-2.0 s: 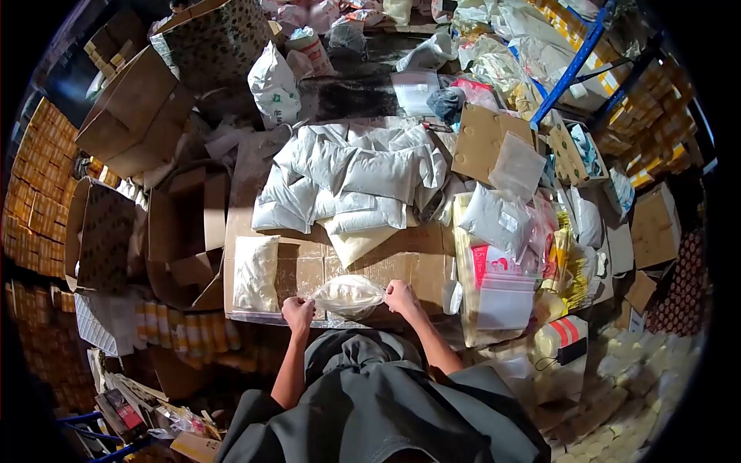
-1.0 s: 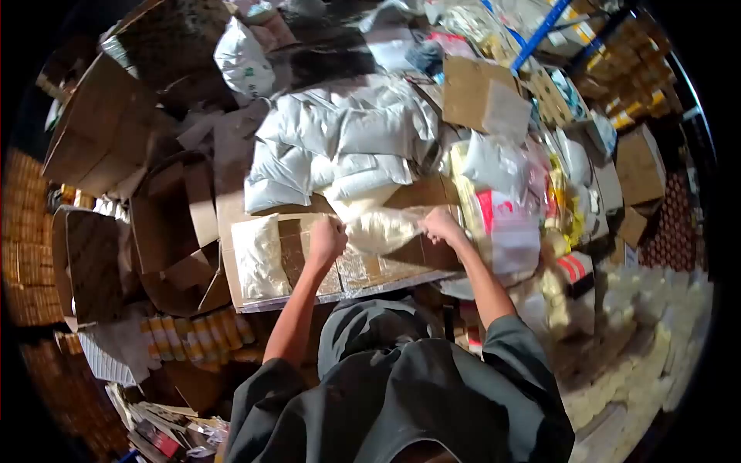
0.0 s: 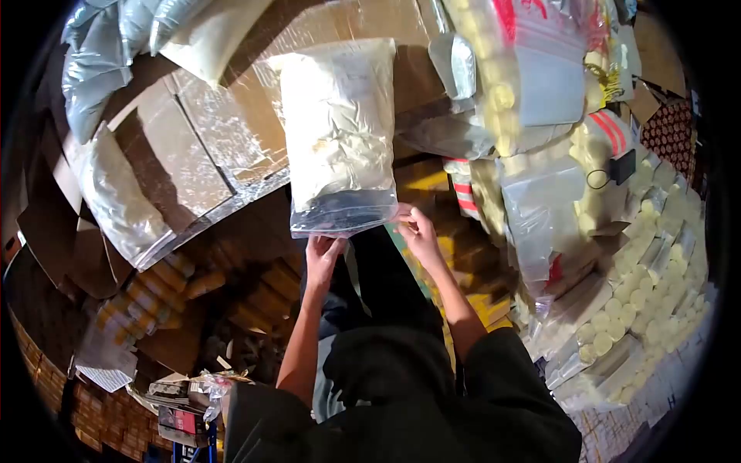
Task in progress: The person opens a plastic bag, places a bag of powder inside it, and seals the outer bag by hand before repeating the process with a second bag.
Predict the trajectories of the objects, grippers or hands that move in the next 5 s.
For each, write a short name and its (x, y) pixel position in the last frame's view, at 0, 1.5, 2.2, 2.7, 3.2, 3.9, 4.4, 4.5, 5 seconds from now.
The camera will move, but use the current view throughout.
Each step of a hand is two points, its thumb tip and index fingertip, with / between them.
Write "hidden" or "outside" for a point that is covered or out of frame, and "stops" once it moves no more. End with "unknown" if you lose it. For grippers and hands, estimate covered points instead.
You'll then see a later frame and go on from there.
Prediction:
clear zip bag of white powder: (339, 133) (328, 155) (326, 155) (329, 156) (328, 158) (336, 159) (344, 157) (346, 156) (358, 154)
left hand: (342, 237)/(336, 228) (391, 209)/(388, 204) (380, 209)/(375, 204) (380, 207)/(378, 203) (369, 207)/(366, 202) (374, 208)/(371, 206) (376, 210)/(372, 203) (374, 217)/(371, 209) (353, 209)/(349, 204)
right hand: (401, 220)/(396, 210) (397, 207)/(396, 204) (390, 204)/(390, 205) (391, 204)/(391, 204) (385, 205)/(384, 204) (378, 207)/(378, 204) (391, 203)/(385, 199) stops

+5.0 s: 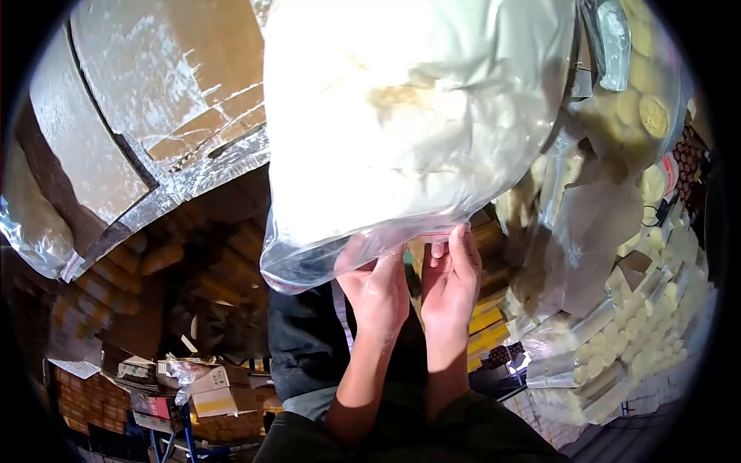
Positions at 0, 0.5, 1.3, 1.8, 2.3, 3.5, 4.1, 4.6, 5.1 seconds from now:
clear zip bag of white powder: (405, 122) (422, 116) (419, 80) (445, 63) hidden (476, 44) (530, 319) outside hidden
left hand: (395, 238)/(388, 227) (367, 249)/(361, 233) (267, 259)/(266, 255) (138, 299)/(132, 307) (175, 308)/(169, 294) (327, 203)/(226, 160) (382, 393)/(407, 297) outside/(401, 361) unknown
right hand: (463, 227)/(450, 230) (454, 232)/(448, 235) (454, 230)/(447, 226) (461, 234)/(455, 212) unknown

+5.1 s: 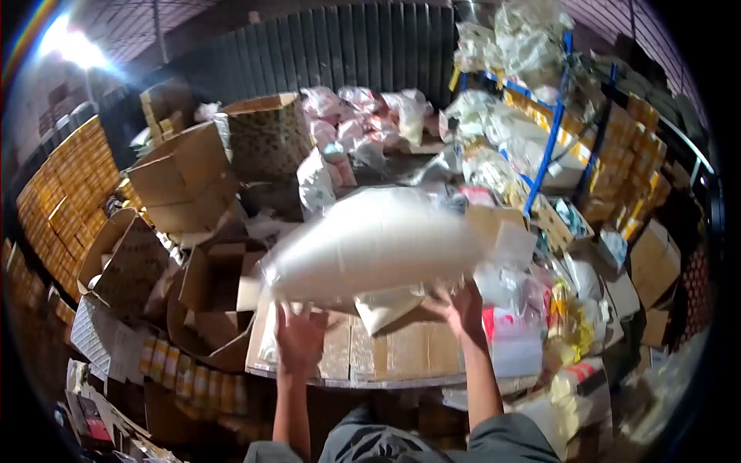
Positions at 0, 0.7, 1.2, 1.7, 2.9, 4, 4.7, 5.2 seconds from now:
clear zip bag of white powder: (373, 245) (332, 397) (199, 215) (152, 132) hidden hidden hidden hidden
clear zip bag of white powder: (271, 336) (271, 336) (271, 336) (271, 336) (288, 343) (287, 327) (403, 415) (314, 341)
left hand: (277, 301)/(303, 282) (322, 382)/(329, 383) (161, 201)/(162, 198) (202, 306)/(205, 307) (258, 362)/(262, 362) (257, 339)/(253, 342) (365, 407)/(354, 410) (277, 335)/(270, 338)
right hand: (463, 280)/(442, 267) (315, 347)/(310, 348) (198, 195)/(195, 199) (272, 275)/(270, 278) (297, 362)/(303, 365) (305, 335)/(301, 344) (443, 405)/(437, 414) (334, 312)/(335, 317)

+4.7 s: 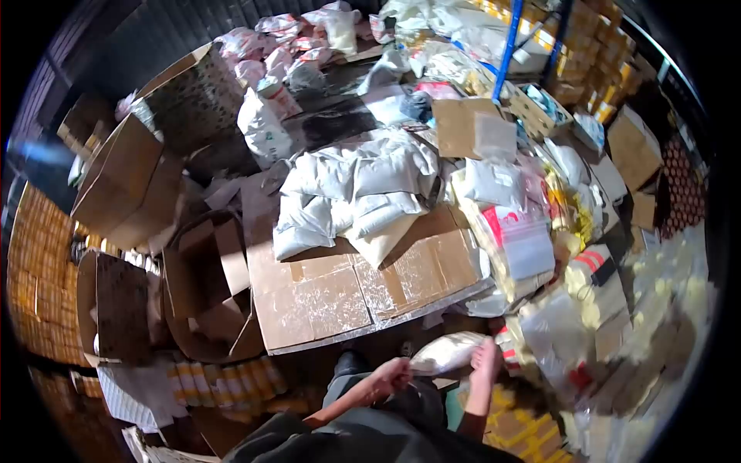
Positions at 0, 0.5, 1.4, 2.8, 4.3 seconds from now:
clear zip bag of white powder: (448, 354) (335, 308) hidden hidden hidden
filled gray mailer bag: (383, 213) (383, 213) (383, 213) (377, 218) (394, 246)
left hand: (411, 362)/(402, 371) (291, 321)/(286, 329) (280, 395)/(281, 396) (375, 418)/(379, 417) (348, 360)/(352, 359)
right hand: (486, 337)/(484, 348) (340, 271)/(343, 278) (424, 339)/(423, 342) (416, 206)/(419, 206) (465, 296)/(461, 298)

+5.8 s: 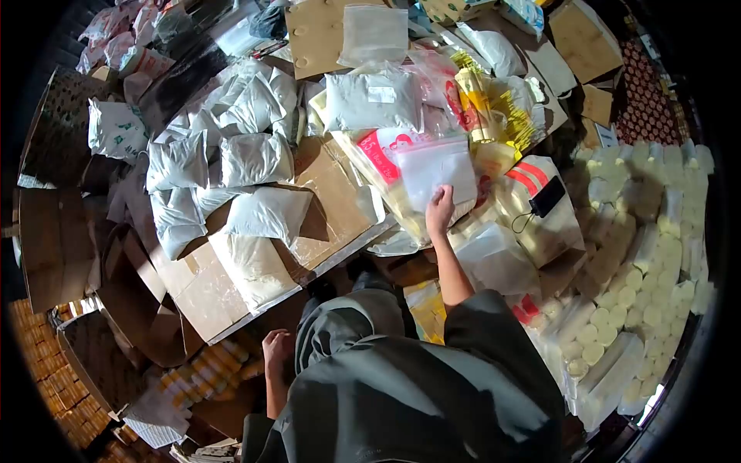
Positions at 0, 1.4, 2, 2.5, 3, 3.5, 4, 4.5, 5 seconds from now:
empty clear zip bag: (437, 174) (292, 278) (249, 341) (217, 414) (212, 414) (216, 397) (240, 397) (241, 400) (250, 395)
left hand: (283, 333)/(287, 331) (277, 303)/(282, 304) (261, 346)/(262, 349) (241, 415)/(240, 416) (234, 414)/(236, 416) (251, 408)/(249, 406) (267, 413)/(263, 408) (255, 403)/(258, 401) (215, 395)/(213, 392)
right hand: (439, 189)/(438, 188) (294, 296)/(294, 284) (255, 339)/(260, 340) (232, 405)/(234, 407) (230, 411)/(237, 410) (248, 411)/(256, 410) (267, 405)/(273, 406) (261, 416)/(269, 416) (281, 402)/(287, 401)

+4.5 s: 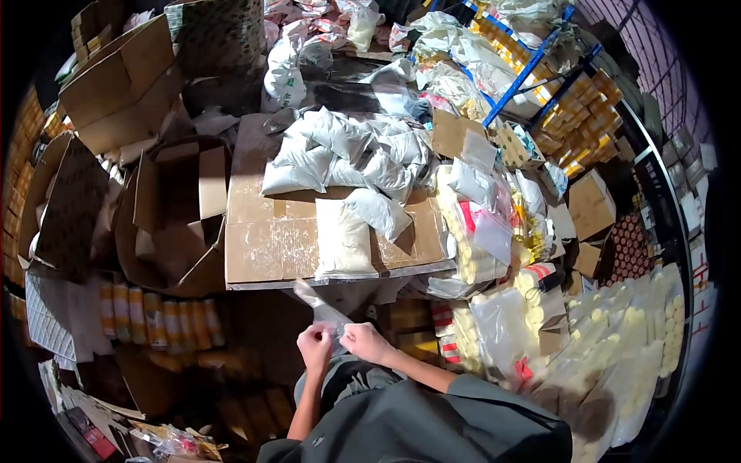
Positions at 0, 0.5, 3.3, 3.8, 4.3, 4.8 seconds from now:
empty clear zip bag: (324, 310) (341, 309) (363, 308) (348, 310) (333, 323) (330, 328)
left hand: (326, 330)/(329, 329) (306, 283)/(307, 279) unknown
right hand: (342, 337)/(354, 338) (383, 321)/(393, 319) (410, 312)/(418, 313) (398, 308)/(404, 307) (365, 308)/(365, 295) (354, 304)/(357, 291)

